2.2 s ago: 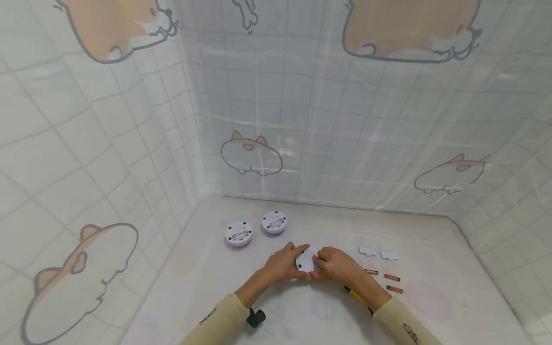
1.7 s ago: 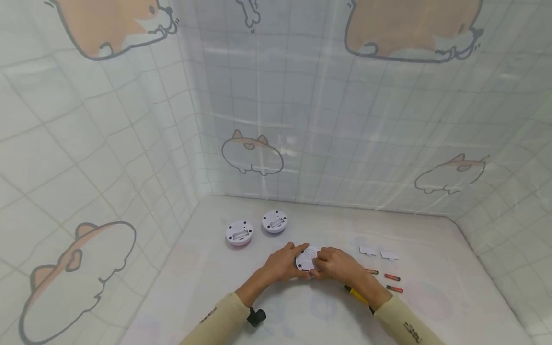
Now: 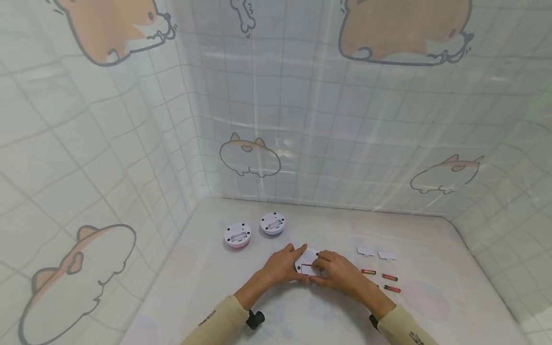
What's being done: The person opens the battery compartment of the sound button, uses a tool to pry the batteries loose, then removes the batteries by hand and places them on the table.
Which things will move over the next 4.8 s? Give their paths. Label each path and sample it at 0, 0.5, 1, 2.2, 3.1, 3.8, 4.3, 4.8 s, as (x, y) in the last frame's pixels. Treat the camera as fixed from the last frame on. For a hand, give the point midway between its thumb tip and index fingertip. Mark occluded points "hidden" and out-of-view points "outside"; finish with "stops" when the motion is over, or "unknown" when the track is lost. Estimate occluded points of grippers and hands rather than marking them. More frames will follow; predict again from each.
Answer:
white battery cover: (308, 269) (319, 259) (341, 248) (341, 245) stops
yellow-handled screwdriver: (353, 294) (353, 294) (353, 294) (353, 294) (353, 294) (352, 290) (352, 265) (349, 259)
right hand: (305, 277) (316, 266) (339, 253) (339, 250) (352, 293) (356, 302) (353, 272) (346, 262)

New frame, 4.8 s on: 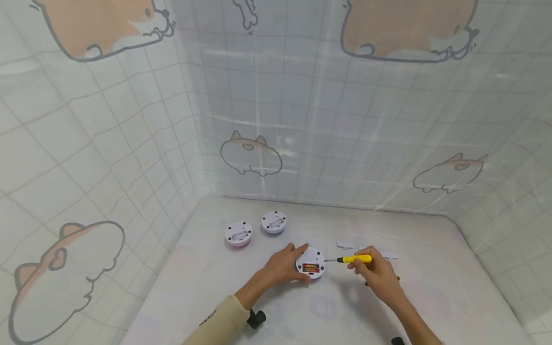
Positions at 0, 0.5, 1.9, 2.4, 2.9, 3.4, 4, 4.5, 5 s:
yellow-handled screwdriver: (350, 259) (339, 264) (342, 260) (342, 259) (342, 262) (338, 264) (331, 267) (338, 266) (342, 264)
right hand: (348, 261) (332, 268) (340, 258) (342, 257) (339, 262) (332, 267) (322, 272) (332, 268) (339, 264)

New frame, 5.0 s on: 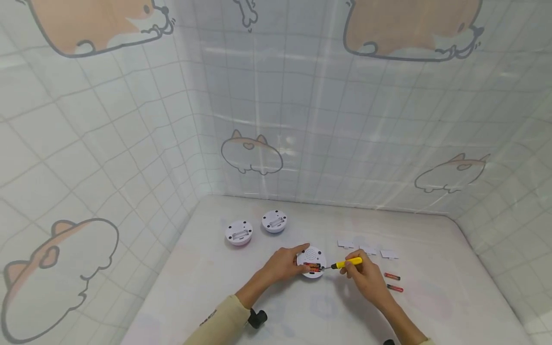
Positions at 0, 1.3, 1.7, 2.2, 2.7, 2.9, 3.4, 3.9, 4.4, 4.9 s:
yellow-handled screwdriver: (342, 264) (338, 265) (338, 264) (339, 265) (346, 262) (346, 263) (342, 264) (342, 265) (347, 266) (350, 278)
right hand: (340, 264) (335, 267) (334, 269) (331, 269) (342, 262) (343, 261) (338, 265) (339, 265) (343, 268) (347, 284)

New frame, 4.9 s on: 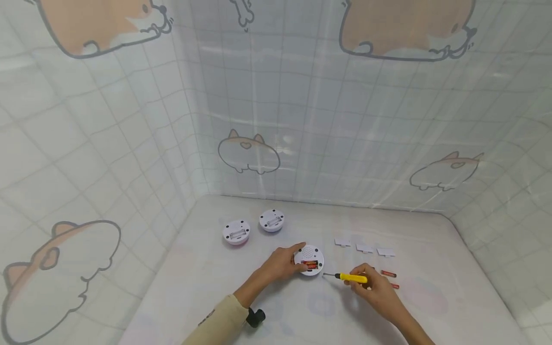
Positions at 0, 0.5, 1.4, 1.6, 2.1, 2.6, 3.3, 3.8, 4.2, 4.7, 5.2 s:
yellow-handled screwdriver: (347, 277) (345, 287) (344, 293) stops
red battery: (310, 263) (310, 263) (310, 263) (310, 263) (310, 263) (313, 265) (343, 269) (368, 291) (369, 294) (371, 295) hidden
right hand: (344, 282) (345, 295) (341, 291) (330, 281) (313, 272) (313, 271) (343, 274) (369, 298) (371, 302) (371, 302) (327, 276)

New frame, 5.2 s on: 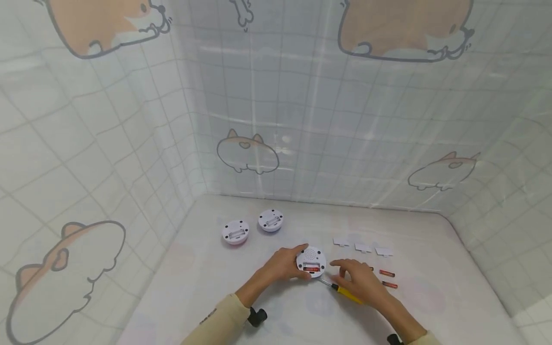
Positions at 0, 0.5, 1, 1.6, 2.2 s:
red battery: (311, 269) (310, 269) (311, 269) (322, 267) (383, 292)
right hand: (325, 276) (309, 274) (308, 274) (320, 273) (382, 298)

